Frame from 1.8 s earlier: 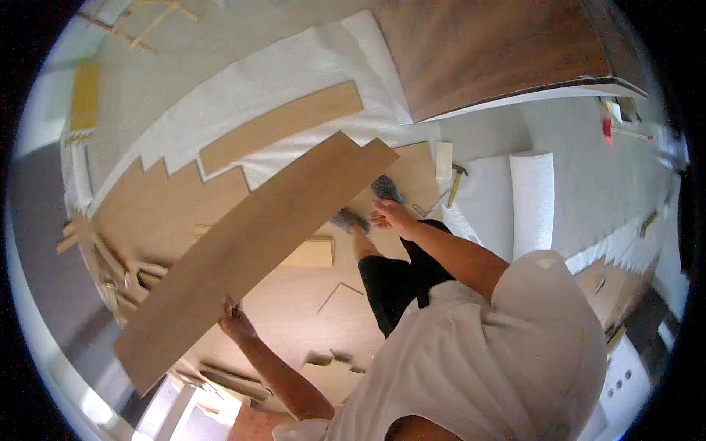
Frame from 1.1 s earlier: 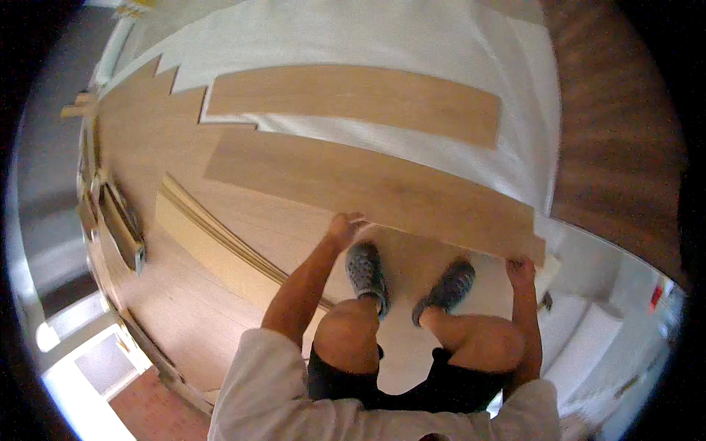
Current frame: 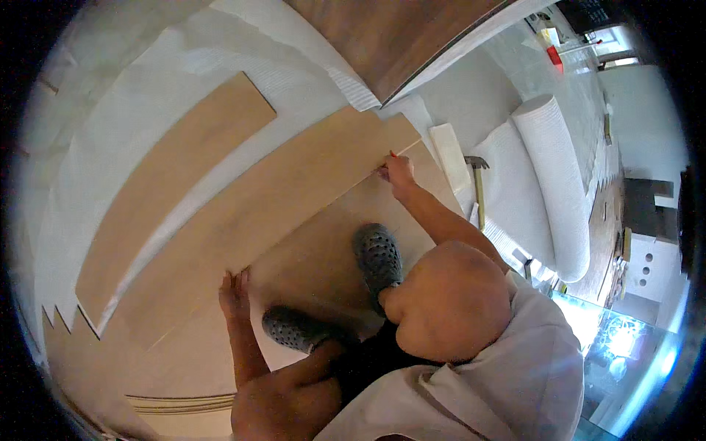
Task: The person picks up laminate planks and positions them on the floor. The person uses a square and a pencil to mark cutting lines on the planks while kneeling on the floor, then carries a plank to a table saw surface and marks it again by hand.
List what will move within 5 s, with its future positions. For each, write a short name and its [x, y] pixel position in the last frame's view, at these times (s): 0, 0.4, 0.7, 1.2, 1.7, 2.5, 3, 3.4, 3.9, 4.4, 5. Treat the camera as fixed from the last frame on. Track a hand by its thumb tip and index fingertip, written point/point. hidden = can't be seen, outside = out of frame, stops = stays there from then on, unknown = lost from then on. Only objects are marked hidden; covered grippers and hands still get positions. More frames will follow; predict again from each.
notched laminate plank: [263, 207] [267, 193] [259, 193] [266, 192] [227, 219] [223, 226] [226, 226] [228, 219] [228, 227] [228, 224] [217, 242]
red pencil: [392, 157] [390, 143] [395, 144] [399, 153] [413, 186] stops
left hand: [225, 278]/[231, 274] [226, 271]/[232, 271] [227, 271]/[233, 274] [210, 263]/[209, 265] [185, 218]/[174, 217] [177, 207]/[174, 217] [180, 209]/[177, 216] [173, 205]/[177, 218] [167, 207]/[175, 221] [171, 208]/[177, 218] [164, 209]/[164, 215]
right hand: [386, 157]/[382, 160] [381, 149]/[381, 151] [375, 154]/[384, 150] [385, 166]/[389, 157] [367, 141]/[363, 129] [315, 112]/[310, 101] [316, 105]/[318, 95] [325, 96]/[327, 87] [323, 96]/[326, 92] [322, 104]/[325, 96] [277, 124]/[289, 117]

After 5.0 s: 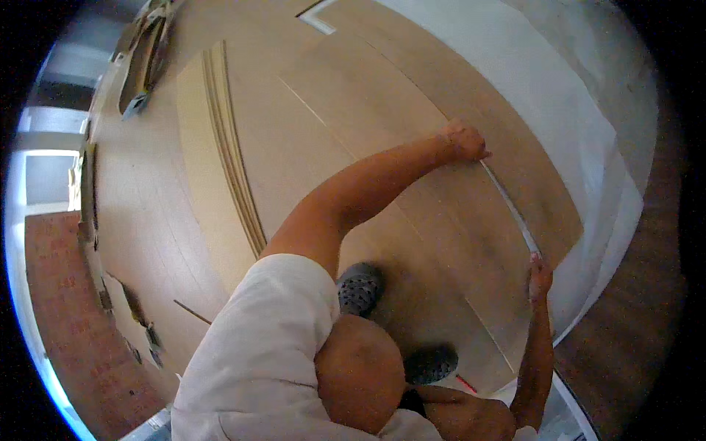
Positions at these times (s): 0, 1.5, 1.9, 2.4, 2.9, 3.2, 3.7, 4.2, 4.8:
notched laminate plank: [425, 198] [369, 207] [375, 221] [374, 223] [379, 219] [383, 219] [379, 218] [383, 235] [402, 304]
left hand: [480, 155]/[467, 149] [237, 83]/[254, 67] [248, 79]/[255, 60] [266, 87]/[271, 67] [275, 87]/[281, 66] [274, 78]/[284, 53] [280, 84]/[293, 69] [272, 103]/[285, 84] [267, 154]/[271, 143]
right hand: [528, 258]/[530, 266] [482, 332]/[477, 349] [475, 342]/[469, 357] [469, 353]/[464, 370] [459, 365]/[457, 372] [458, 362]/[456, 371] [460, 364]/[458, 373] [472, 348]/[467, 358] [480, 351]/[479, 363]

